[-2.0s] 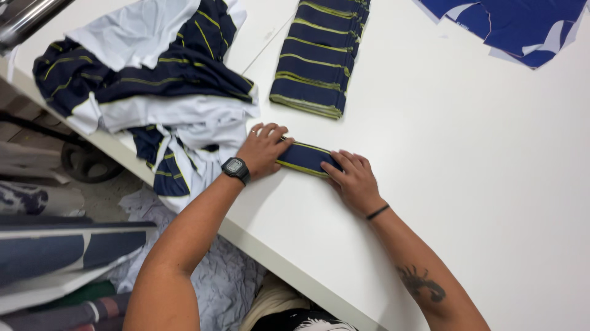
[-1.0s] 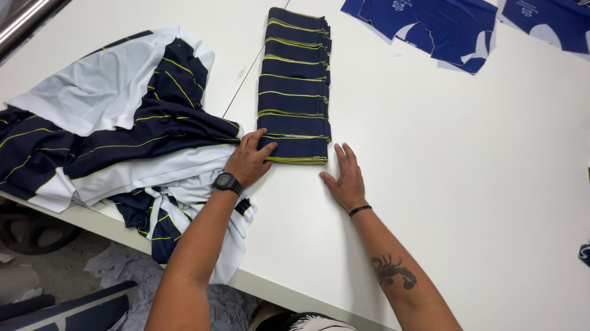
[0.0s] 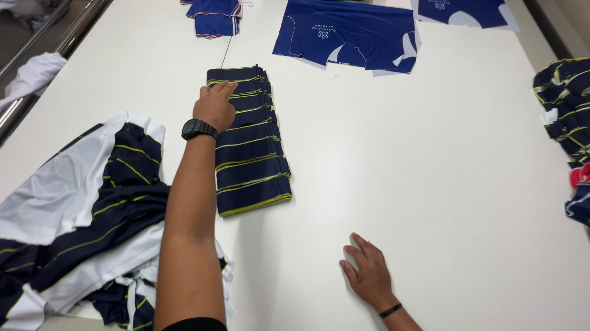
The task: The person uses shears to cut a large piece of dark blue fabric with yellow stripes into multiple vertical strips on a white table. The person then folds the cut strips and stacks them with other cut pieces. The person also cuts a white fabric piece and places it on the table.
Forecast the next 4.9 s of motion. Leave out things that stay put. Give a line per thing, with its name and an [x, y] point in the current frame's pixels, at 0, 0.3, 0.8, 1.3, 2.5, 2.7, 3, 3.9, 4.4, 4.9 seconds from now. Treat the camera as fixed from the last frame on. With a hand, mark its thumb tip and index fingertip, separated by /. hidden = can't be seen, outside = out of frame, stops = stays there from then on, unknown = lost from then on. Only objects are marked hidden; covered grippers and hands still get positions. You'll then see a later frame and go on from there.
large navy yellow-striped fabric panel with white border: [78, 216] [78, 216] [78, 216] [78, 216] [78, 216] [78, 216] [89, 238] [109, 303] [342, 319] [442, 270]
left hand: [223, 105]/[233, 83] [230, 84]/[238, 72] [244, 83]/[250, 65] [246, 111]/[248, 97] [246, 207]/[239, 189] [190, 222]/[179, 206] [124, 238]/[128, 227] outside outside outside
right hand: [343, 261]/[347, 248] [349, 260]/[351, 250] [351, 270]/[354, 259] [344, 269]/[348, 257] [349, 276]/[353, 267] [351, 277]/[355, 267] [346, 282]/[349, 272] outside outside outside

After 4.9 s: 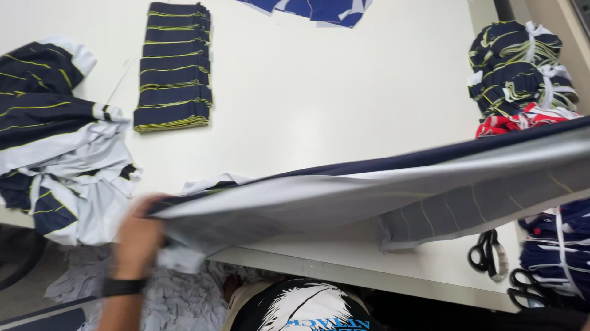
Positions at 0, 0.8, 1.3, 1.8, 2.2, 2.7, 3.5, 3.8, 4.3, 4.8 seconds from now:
large navy yellow-striped fabric panel with white border: [369, 188] [371, 84] [400, 121] [388, 126] [383, 142] [366, 144] [350, 133] [372, 126] [370, 133] [372, 142]
large black-handled shears: [487, 243] [487, 243] [487, 243] [487, 243] [487, 243] [487, 243] [472, 224] [486, 250] [436, 289] [370, 300]
left hand: [153, 223]/[166, 197] [174, 87]/[195, 40] [321, 225]/[321, 197] [327, 247]/[331, 227] [292, 84]/[289, 85] [288, 60]/[278, 51] [310, 254]/[316, 235] [305, 258]/[312, 242] [315, 261]/[317, 249] [317, 248]/[315, 241]
right hand: [554, 68]/[571, 63] [575, 121]/[585, 119] [462, 183]/[476, 168] [391, 215]/[407, 194] [376, 235]/[393, 216] [375, 240]/[388, 225] [465, 242]/[479, 237] [478, 270]/[485, 277] outside/[402, 316] outside

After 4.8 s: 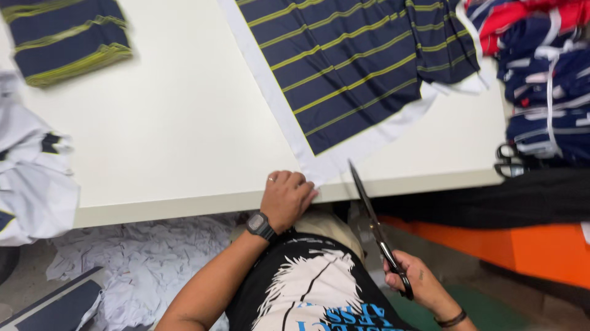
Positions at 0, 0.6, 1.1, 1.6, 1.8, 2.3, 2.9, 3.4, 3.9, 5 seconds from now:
large navy yellow-striped fabric panel with white border: [355, 51] [345, 80] [341, 85] [331, 86] [329, 85] [326, 82] [318, 83] [315, 83] [303, 56] [303, 56]
large black-handled shears: [376, 228] [370, 241] [354, 228] [345, 221] [345, 225] [339, 205] [338, 203] [337, 204] [335, 200] [324, 169]
left hand: [315, 192]/[311, 185] [317, 192]/[314, 187] [318, 193]/[315, 189] [317, 193]/[313, 190] [318, 193]/[314, 190] [317, 194]/[313, 193] [317, 194]/[313, 193] [317, 195]/[313, 194] [307, 168]/[291, 144] [305, 166]/[288, 139]
right hand: [387, 276]/[389, 271] [396, 279]/[386, 285] [378, 268]/[369, 271] [360, 256]/[359, 264] [355, 258]/[362, 269] [348, 236]/[350, 245] [345, 232]/[353, 244] [346, 233]/[356, 246] [347, 227]/[353, 240] [335, 191]/[341, 207]

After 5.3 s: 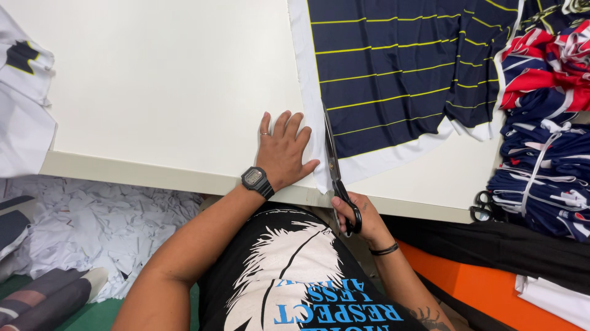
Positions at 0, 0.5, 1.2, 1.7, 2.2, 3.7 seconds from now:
large black-handled shears: [336, 172] [335, 165] [334, 159] [334, 151] [334, 140] [336, 120]
left hand: [318, 164]/[307, 130] [315, 148]/[308, 120] [316, 157]/[307, 130] [318, 155]/[309, 127] [318, 154]/[309, 127] [315, 103]/[307, 75]
right hand: [335, 197]/[340, 212] [340, 189]/[337, 205] [338, 181]/[336, 198] [337, 172]/[335, 189] [338, 159]/[334, 178] [341, 138]/[337, 158]

